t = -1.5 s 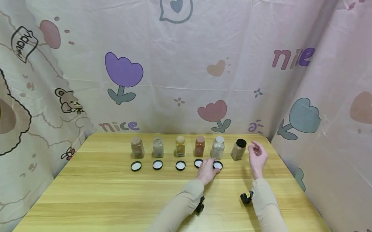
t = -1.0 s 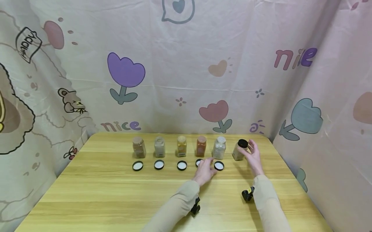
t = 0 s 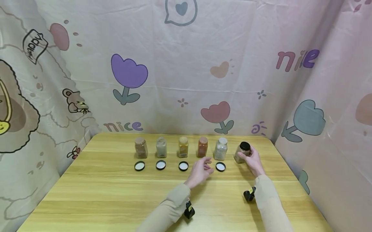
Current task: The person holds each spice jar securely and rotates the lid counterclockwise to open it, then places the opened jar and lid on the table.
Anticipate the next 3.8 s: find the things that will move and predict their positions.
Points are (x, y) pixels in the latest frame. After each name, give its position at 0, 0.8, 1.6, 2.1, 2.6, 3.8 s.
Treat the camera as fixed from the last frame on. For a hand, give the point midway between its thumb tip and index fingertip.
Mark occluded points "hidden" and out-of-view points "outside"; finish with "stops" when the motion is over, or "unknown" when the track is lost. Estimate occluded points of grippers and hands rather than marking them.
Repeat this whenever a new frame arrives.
glass jar of beige spice: (241, 153) (240, 162) (235, 168) (224, 172) (209, 175) (197, 176)
black jar lid with white liner: (245, 146) (244, 154) (238, 160) (227, 164) (211, 166) (199, 166)
left hand: (209, 166) (198, 165) (192, 163) (190, 163) (190, 161) (197, 164)
right hand: (237, 150) (237, 158) (230, 167) (219, 172) (203, 173) (194, 174)

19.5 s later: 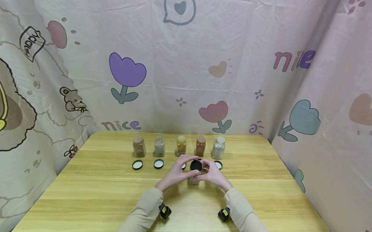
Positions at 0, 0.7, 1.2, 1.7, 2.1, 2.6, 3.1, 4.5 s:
glass jar of beige spice: (195, 176) (195, 176) (195, 176) (195, 175) (195, 176) (195, 176) (195, 175) (206, 177)
left hand: (195, 166) (196, 167) (195, 167) (196, 167) (196, 166) (197, 166) (193, 163) (193, 173)
right hand: (191, 175) (191, 175) (192, 175) (192, 175) (191, 175) (191, 175) (191, 174) (204, 179)

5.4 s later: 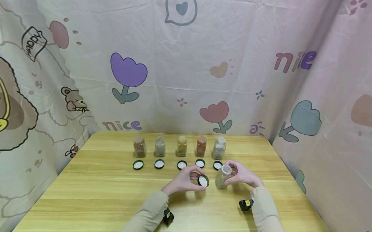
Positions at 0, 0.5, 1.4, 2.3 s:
glass jar of beige spice: (223, 177) (234, 170) (238, 153) (237, 150)
black jar lid with white liner: (203, 181) (209, 182) (220, 181) (232, 174)
left hand: (202, 184) (210, 186) (220, 183) (231, 175)
right hand: (221, 179) (231, 172) (236, 152) (246, 153)

